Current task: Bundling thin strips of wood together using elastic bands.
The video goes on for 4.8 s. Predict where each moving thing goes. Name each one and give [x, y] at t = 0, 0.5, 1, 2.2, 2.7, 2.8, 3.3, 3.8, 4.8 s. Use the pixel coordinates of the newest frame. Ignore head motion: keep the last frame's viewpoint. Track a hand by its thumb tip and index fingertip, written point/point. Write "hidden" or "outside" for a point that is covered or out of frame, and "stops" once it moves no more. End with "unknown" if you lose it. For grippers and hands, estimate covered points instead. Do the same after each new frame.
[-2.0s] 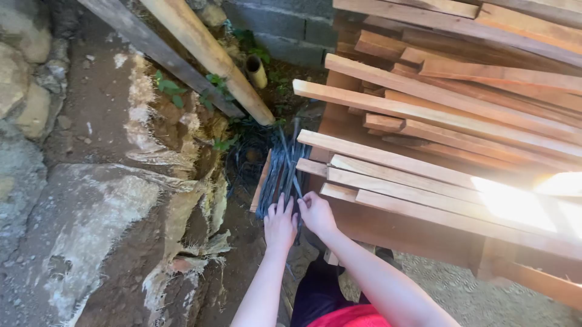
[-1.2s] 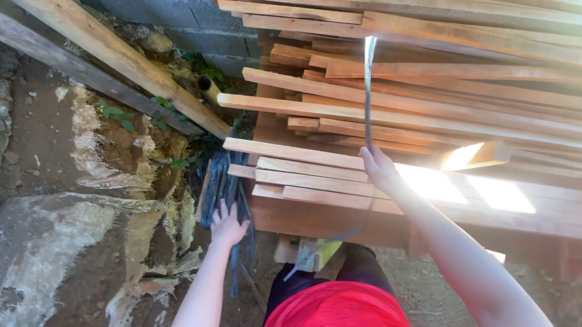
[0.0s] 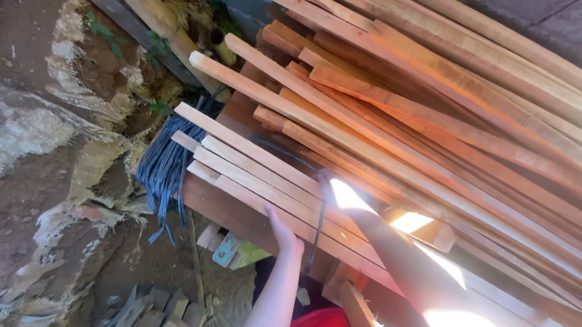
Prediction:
bundle of pale wood strips: [350, 225] [347, 226] [347, 223] [350, 225] [354, 234] [353, 235] [369, 236] stops
dark elastic band: [324, 195] [320, 195] [320, 195] [322, 194] [333, 213] [328, 213] [333, 223] [344, 233] [344, 211]
left hand: [266, 206]/[276, 199] [280, 208]/[286, 203] [287, 208]/[293, 203] [270, 208]/[288, 194] [293, 232]/[292, 222] [291, 236]/[289, 225] [271, 266]/[271, 251] [296, 274]/[286, 253] [351, 230]/[354, 224]
right hand: [324, 167]/[323, 168] [318, 168]/[321, 172] [308, 169]/[322, 171] [313, 174]/[319, 173] [333, 200]/[334, 182] [338, 209]/[337, 188] [334, 192]/[331, 185] [349, 195]/[344, 190] [338, 202]/[332, 199]

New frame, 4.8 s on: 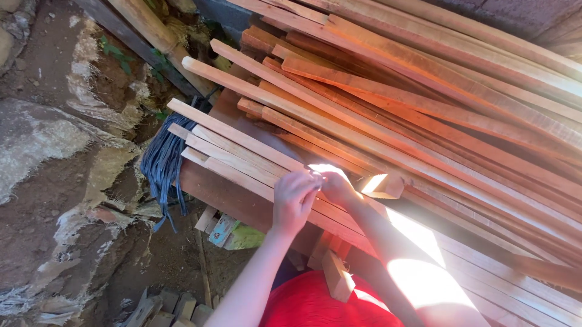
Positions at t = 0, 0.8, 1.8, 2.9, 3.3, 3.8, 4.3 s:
dark elastic band: [318, 182] [317, 170] [315, 176] [326, 179] [318, 176] [326, 174] [319, 184]
left hand: [316, 189]/[318, 183] [318, 170]/[313, 172] [317, 176]/[310, 178] [319, 187]/[313, 192] [329, 159]/[323, 158] [319, 176]/[313, 184] [316, 184]/[311, 195]
right hand: [317, 179]/[313, 177] [319, 178]/[317, 172] [331, 176]/[328, 171] [329, 178]/[329, 179] [330, 168]/[334, 176] [330, 168]/[331, 170] [324, 176]/[326, 178]

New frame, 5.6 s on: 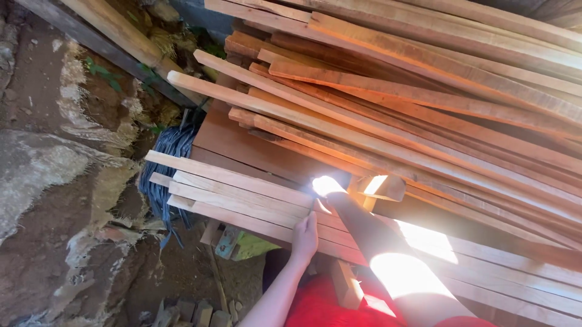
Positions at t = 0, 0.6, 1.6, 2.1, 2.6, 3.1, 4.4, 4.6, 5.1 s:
dark elastic band: [314, 202] [313, 191] [314, 195] [314, 193] [315, 190] [315, 189] [306, 205] [308, 203] [309, 208]
left hand: [313, 213]/[317, 223] [311, 189]/[308, 203] [314, 192]/[311, 214] [316, 188]/[316, 205] [316, 187]/[315, 205] [315, 187]/[314, 206] [276, 198]/[284, 210] [293, 219]/[293, 237] [304, 233]/[306, 247]
right hand: [311, 184]/[313, 188] [318, 178]/[317, 171] [315, 178]/[313, 179] [321, 188]/[319, 186] [323, 187]/[317, 185] [319, 182]/[316, 182] [320, 174]/[321, 173] [319, 173]/[321, 174] [316, 168]/[316, 175]

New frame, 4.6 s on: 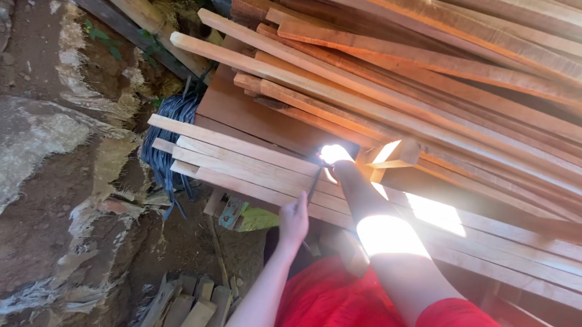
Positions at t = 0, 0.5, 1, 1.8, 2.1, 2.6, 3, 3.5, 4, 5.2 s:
dark elastic band: [316, 179] [316, 184] [313, 179] [316, 171] [317, 168] [319, 167] [316, 169] stops
left hand: [303, 194]/[301, 212] [314, 207]/[315, 222] [294, 201]/[296, 214] [313, 108]/[315, 118] [309, 164]/[310, 160] [322, 157]/[315, 159] [320, 157]/[312, 163] [319, 156]/[313, 159] [319, 157]/[313, 158] [328, 155]/[320, 157]
right hand: [326, 150]/[328, 151] [323, 145]/[321, 152] [325, 144]/[322, 142] [317, 154]/[311, 161] [323, 158]/[316, 157] [328, 155]/[319, 154] [326, 160]/[321, 152] [323, 167]/[321, 166] [327, 166]/[331, 164] [327, 153]/[324, 146]

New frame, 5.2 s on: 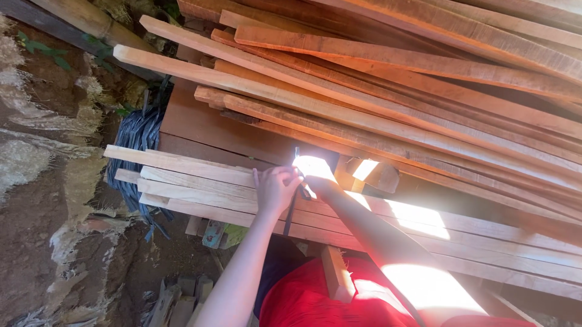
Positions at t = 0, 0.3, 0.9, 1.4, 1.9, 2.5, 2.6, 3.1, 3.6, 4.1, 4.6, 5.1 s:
bundle of pale wood strips: [336, 218] [336, 218] [336, 218] [336, 218] [336, 218] [341, 219] [341, 220] [344, 205] [344, 210] [340, 210] [342, 211] [345, 217]
dark elastic band: [296, 193] [298, 193] [299, 188] [300, 188] [303, 188] [295, 197] [295, 197] [300, 185] [299, 185] [298, 189] [301, 188] [312, 178]
left hand: [302, 179]/[295, 180] [302, 178]/[301, 180] [300, 185]/[298, 184] [301, 179]/[299, 186] [301, 182]/[299, 187] [251, 228]/[221, 240] [258, 225]/[264, 223] [274, 200]/[282, 193] [275, 200]/[281, 193] [275, 202]/[279, 195] [277, 205]/[238, 204] [308, 172]/[299, 167]
right hand: [302, 174]/[298, 165] [299, 167]/[296, 162] [303, 167]/[298, 163] [302, 167]/[298, 163] [306, 162]/[301, 160] [288, 190]/[305, 195] [286, 193]/[307, 200] [288, 188]/[298, 191] [289, 182]/[291, 187] [291, 177]/[299, 185] [318, 176]/[313, 166] [309, 153]/[306, 160]

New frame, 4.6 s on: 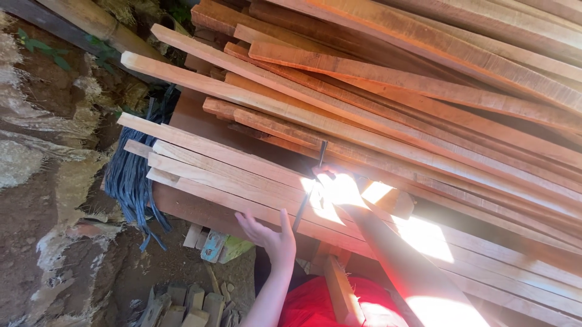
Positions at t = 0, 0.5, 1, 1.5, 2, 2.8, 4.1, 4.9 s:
bundle of pale wood strips: [346, 220] [349, 226] [344, 218] [346, 223] [347, 222] [346, 225] [360, 190] [360, 190]
dark elastic band: [307, 195] [319, 185] [314, 177] [307, 195] [306, 197] [301, 209] stops
dark elastic band: hidden hidden hidden hidden hidden hidden [167, 191] [198, 227]
left hand: [284, 211]/[245, 208] [315, 179]/[306, 174] [316, 181]/[300, 163] [293, 205]/[267, 207] [289, 205]/[298, 206] [291, 238]/[265, 212] [144, 216]/[143, 193] [150, 213]/[145, 190]
right hand: [325, 184]/[320, 173] [317, 160]/[314, 167] [313, 161]/[313, 165] [290, 184]/[294, 183] [291, 187]/[310, 196] [298, 186]/[309, 170] [165, 191]/[172, 190] [200, 234]/[208, 227]

